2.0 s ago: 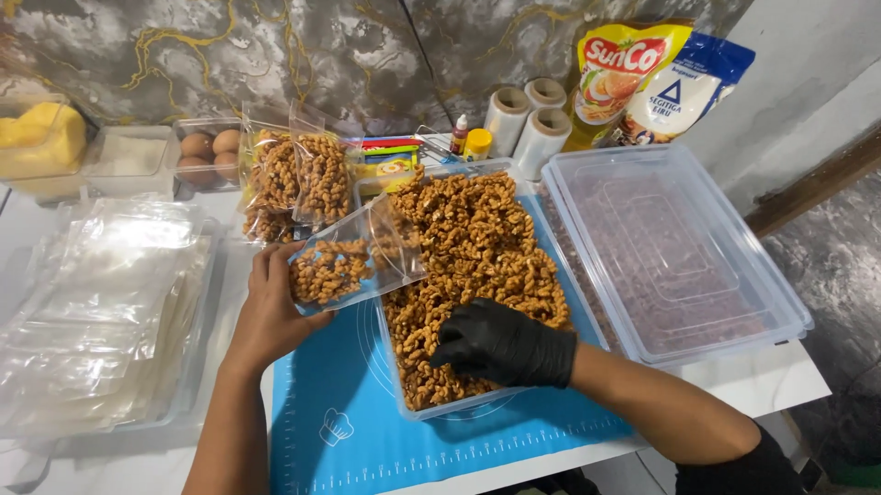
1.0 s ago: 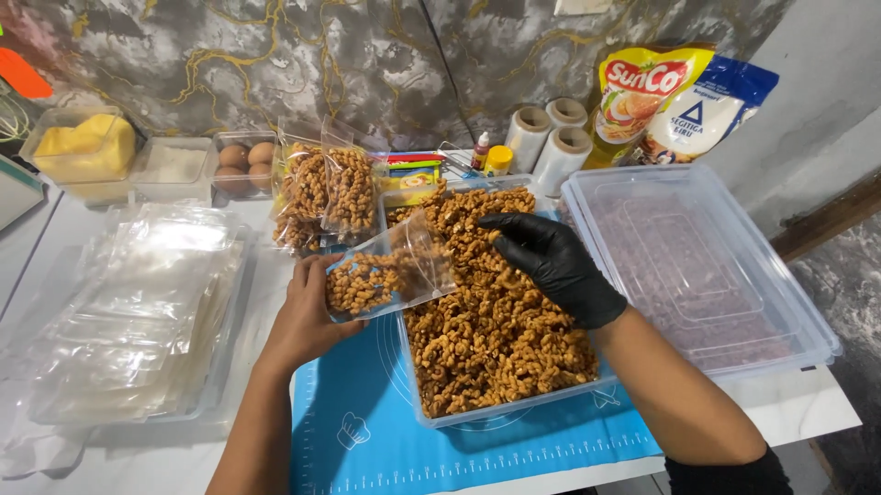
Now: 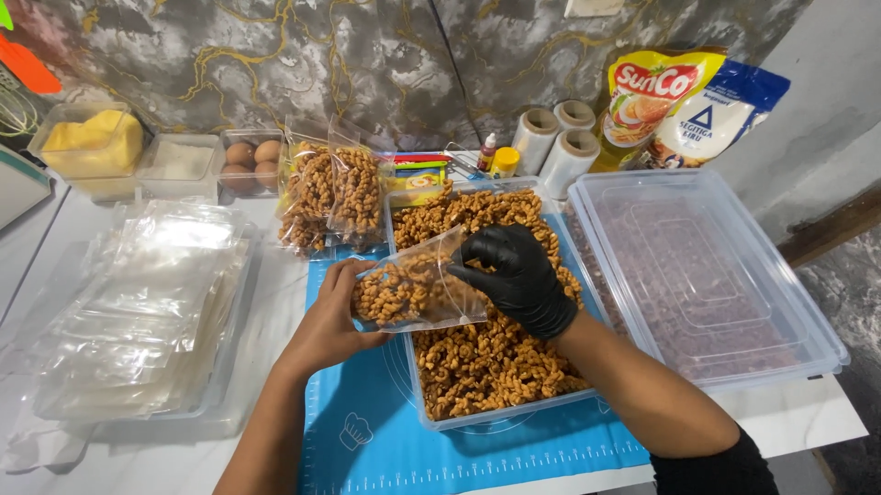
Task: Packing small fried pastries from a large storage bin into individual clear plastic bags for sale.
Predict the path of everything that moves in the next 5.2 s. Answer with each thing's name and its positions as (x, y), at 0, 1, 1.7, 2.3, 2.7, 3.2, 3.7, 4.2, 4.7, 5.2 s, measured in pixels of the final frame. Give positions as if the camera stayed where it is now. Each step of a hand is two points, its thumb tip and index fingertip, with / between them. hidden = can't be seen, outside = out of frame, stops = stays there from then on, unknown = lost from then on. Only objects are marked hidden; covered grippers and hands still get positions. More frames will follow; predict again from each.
clear plastic bag of fried pastries: (412, 287) (409, 280) (409, 278) (416, 286) (415, 283) (420, 287) (415, 288) (408, 288) (392, 260) (397, 266)
left hand: (391, 341)/(376, 267) (386, 319)/(360, 258) (387, 327)/(369, 256) (397, 346)/(377, 259) (392, 339)/(371, 251) (398, 343)/(380, 259) (390, 333)/(375, 251) (378, 335)/(376, 276) (369, 316)/(351, 254) (368, 323)/(354, 254)
right hand: (448, 266)/(452, 261) (440, 268)/(441, 260) (449, 270)/(451, 254) (450, 268)/(453, 251) (447, 272)/(449, 255) (447, 271)/(456, 260) (450, 257)/(468, 263) (469, 250)/(458, 239) (468, 372)/(453, 336) (477, 342)/(464, 318)

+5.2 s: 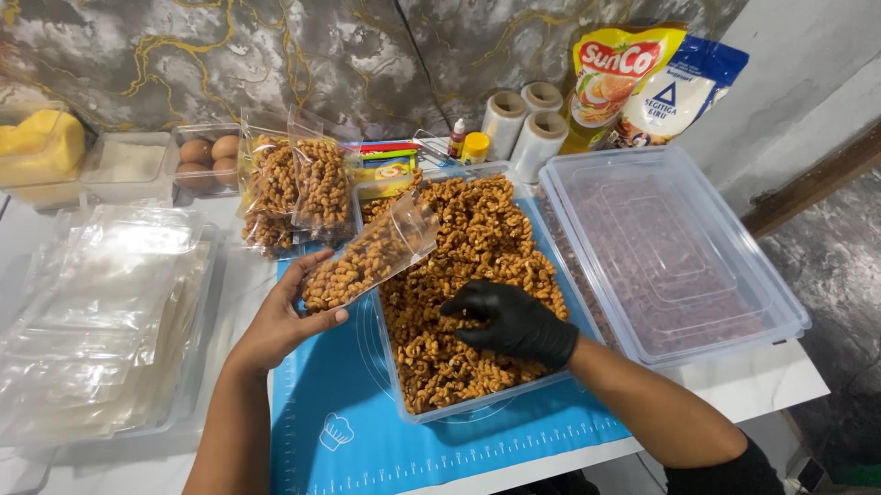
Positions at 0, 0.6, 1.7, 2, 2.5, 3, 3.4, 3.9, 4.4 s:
clear plastic bag of fried pastries: (368, 260) (385, 278) (384, 268) (386, 269) (387, 277) (358, 268) (323, 290) (334, 284) (322, 286)
handful of fried pastries: (456, 322) (457, 236) (423, 237) hidden hidden hidden hidden hidden hidden
left hand: (341, 321)/(323, 251) (356, 332)/(344, 258) (376, 325)/(345, 247) (376, 328)/(347, 249) (373, 331)/(351, 253) (322, 328)/(341, 275) (348, 339)/(345, 278) (355, 314)/(344, 262) (331, 329)/(314, 248)
right hand: (455, 332)/(440, 309) (454, 248)/(444, 212) (422, 229)/(414, 218) (408, 239)/(415, 230) (412, 267)/(413, 264) (421, 296)/(387, 245) (325, 260)/(297, 241) (307, 274)/(305, 249) (336, 260)/(329, 250)

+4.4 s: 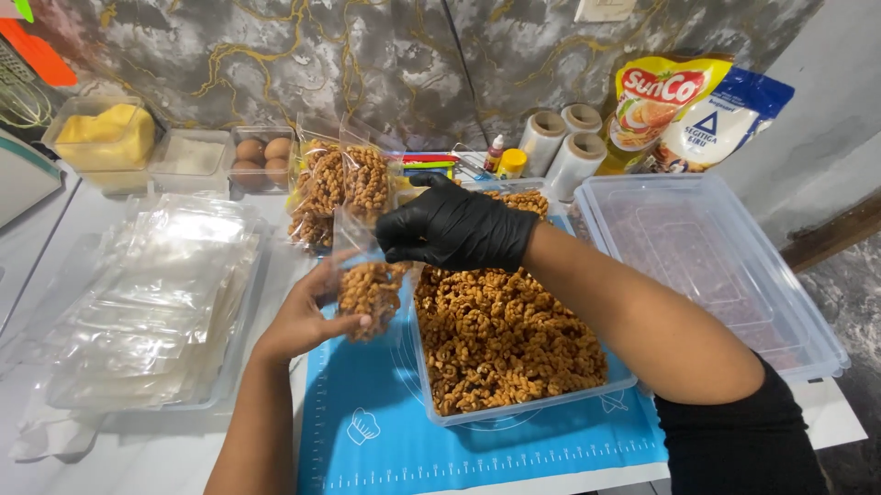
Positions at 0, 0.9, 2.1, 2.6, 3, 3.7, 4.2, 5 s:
clear plastic bag of fried pastries: (369, 282) (393, 283) (385, 267) stops
left hand: (373, 323)/(363, 247) (410, 315)/(384, 238) (402, 310)/(379, 240) (408, 309)/(375, 242) (410, 310)/(378, 242) (410, 312)/(377, 244) (411, 314)/(375, 243) (402, 311)/(367, 241)
right hand: (385, 258)/(379, 249) (400, 265)/(409, 256) (433, 201)/(426, 195) (508, 258)/(499, 255) (476, 262)/(466, 237) (500, 226)/(487, 214) (488, 223)/(474, 206) (456, 227)/(452, 219)

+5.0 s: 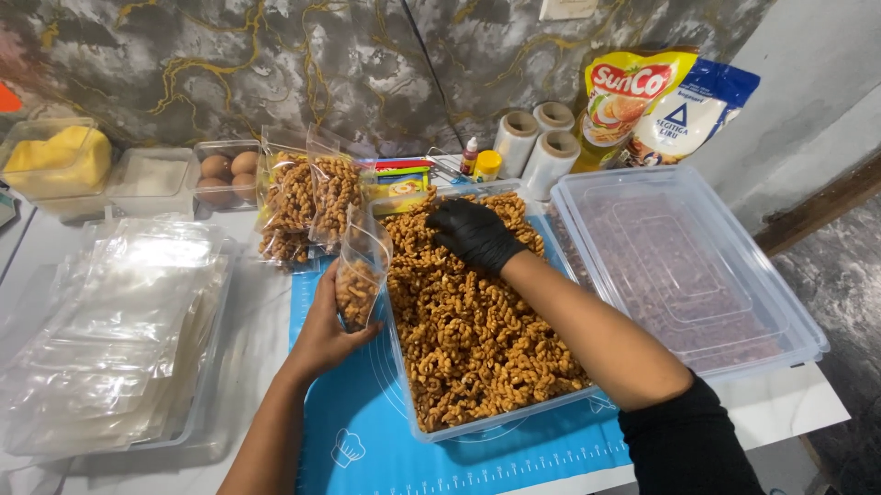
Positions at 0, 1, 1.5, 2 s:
right hand: (434, 235)/(430, 226) (451, 259)/(439, 240) (454, 267)/(445, 243) (463, 269)/(456, 244)

